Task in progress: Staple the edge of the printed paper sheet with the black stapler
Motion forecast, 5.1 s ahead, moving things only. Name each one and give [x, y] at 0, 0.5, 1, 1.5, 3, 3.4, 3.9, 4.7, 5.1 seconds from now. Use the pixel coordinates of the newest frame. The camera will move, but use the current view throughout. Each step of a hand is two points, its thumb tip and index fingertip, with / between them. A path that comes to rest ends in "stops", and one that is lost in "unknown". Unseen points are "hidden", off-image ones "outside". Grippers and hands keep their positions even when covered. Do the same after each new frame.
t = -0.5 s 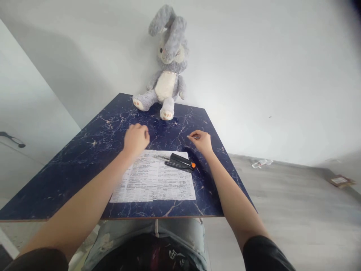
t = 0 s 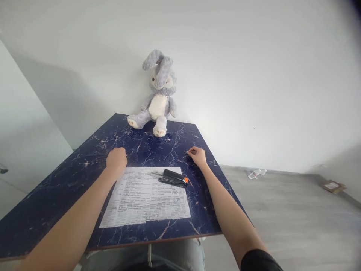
left hand: [127, 157]/[127, 158] [154, 172]/[155, 171] [156, 177]/[157, 178] [158, 169]/[162, 169] [158, 177]/[160, 177] [157, 179]/[159, 177] [159, 175]/[161, 176] [160, 168]/[163, 164] [164, 171]/[167, 173]
right hand: [188, 152]/[189, 153] [162, 169]/[162, 166] [160, 173]/[162, 172] [161, 172]/[162, 172] [161, 171]/[162, 174] [161, 171]/[162, 174] [161, 171]/[162, 174] [163, 169]/[164, 173] [168, 168]/[168, 171]

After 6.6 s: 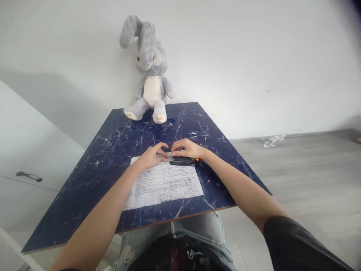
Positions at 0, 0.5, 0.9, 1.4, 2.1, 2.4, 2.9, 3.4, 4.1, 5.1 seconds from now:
black stapler: [184, 161] [167, 162] [181, 156] [169, 159] [96, 178] [96, 178] [96, 178] [96, 178] [173, 166] [170, 154]
printed paper sheet: [162, 181] [162, 181] [162, 181] [177, 166] [114, 182] [114, 182] [114, 182] [114, 182] [114, 182] [163, 171]
left hand: [167, 159]/[170, 150] [156, 143]/[155, 141] [152, 140]/[152, 142] [160, 148]/[161, 149] [144, 136]/[144, 137] [65, 141]/[72, 154] [55, 149]/[75, 156] [146, 138]/[139, 148] [158, 151]/[156, 153] [159, 150]/[162, 150]
right hand: [171, 154]/[173, 156] [169, 167]/[171, 161] [190, 154]/[192, 151] [174, 156]/[183, 156] [180, 146]/[179, 136] [144, 153]/[141, 143] [139, 153]/[129, 147] [170, 153]/[165, 142] [180, 163]/[176, 158] [171, 151]/[173, 147]

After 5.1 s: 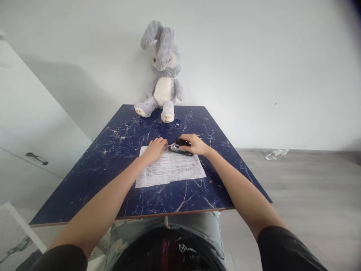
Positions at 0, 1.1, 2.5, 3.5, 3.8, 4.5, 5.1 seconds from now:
black stapler: [182, 147] [183, 148] [192, 146] [171, 150] [170, 150] [169, 144] [177, 147]
printed paper sheet: [169, 165] [156, 160] [158, 161] stops
left hand: [165, 147]/[167, 147] [179, 163]/[179, 148] [177, 161]/[176, 147] [157, 131]/[162, 138] [153, 130]/[159, 137] [153, 131]/[159, 136] [147, 129]/[149, 130]
right hand: [178, 148]/[179, 145] [180, 151]/[177, 147] [193, 150]/[192, 146] [179, 154]/[172, 148] [179, 154]/[172, 149] [175, 147]/[163, 143] [180, 150]/[172, 144]

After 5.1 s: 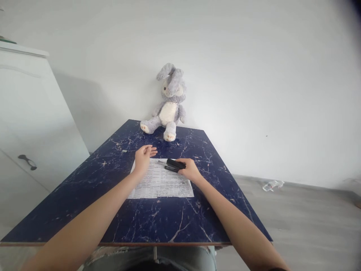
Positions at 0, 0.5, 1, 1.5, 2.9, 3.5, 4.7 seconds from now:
small strip of staples: hidden hidden [183, 155] [199, 158] hidden hidden hidden
left hand: [151, 145]/[153, 147] [171, 163]/[169, 166] [154, 150]/[155, 153] [132, 156]/[133, 154] [163, 164]/[164, 165] stops
right hand: [180, 170]/[172, 163] [173, 165]/[170, 159] [184, 156]/[183, 156] [197, 155]/[199, 153] [197, 161]/[191, 158] stops

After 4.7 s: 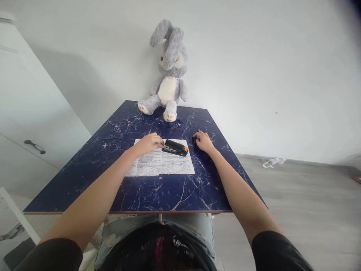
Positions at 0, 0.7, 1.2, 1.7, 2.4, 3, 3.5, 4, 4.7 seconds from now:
black stapler: [175, 148] [175, 148] [173, 148] [180, 149] [197, 155] stops
printed paper sheet: [160, 158] [160, 158] [160, 158] [167, 160] [166, 165] stops
left hand: [163, 145]/[163, 147] [157, 143]/[157, 145] [163, 145]/[166, 145] [161, 141]/[163, 142] [160, 139]/[163, 142] [112, 121]/[109, 122] [113, 125]/[118, 127] unknown
right hand: [198, 140]/[192, 138] [191, 136]/[188, 137] [171, 151]/[172, 148] [180, 154]/[180, 150] [189, 147]/[188, 134] [177, 142]/[175, 133] [200, 140]/[199, 131] [163, 141]/[158, 133] [175, 147]/[166, 140]

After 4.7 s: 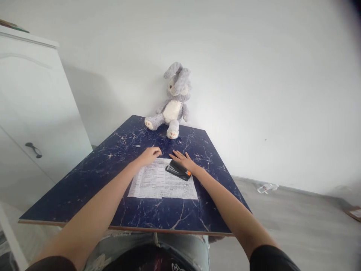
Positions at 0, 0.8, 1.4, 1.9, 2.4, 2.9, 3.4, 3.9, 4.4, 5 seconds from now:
black stapler: [179, 170] [187, 173] [206, 161] [205, 161] [202, 167] [194, 168] [195, 170] [193, 168] [193, 168] [190, 168]
printed paper sheet: [163, 178] [163, 178] [169, 177] [168, 170] [168, 172] [167, 173] stops
left hand: [161, 152]/[161, 152] [170, 161]/[170, 163] [167, 157]/[171, 156] [162, 151]/[170, 152] [163, 153]/[169, 154] [182, 178]/[185, 169] [180, 184]/[183, 166] [179, 184]/[183, 170] [180, 182]/[182, 174] [181, 182]/[181, 172]
right hand: [176, 163]/[169, 155] [185, 177]/[183, 167] [205, 163]/[202, 157] [205, 162]/[201, 156] [200, 170]/[195, 164] [190, 166]/[187, 165] [211, 149]/[207, 148] [191, 159]/[189, 161] [187, 159]/[189, 167] [185, 162]/[183, 167]

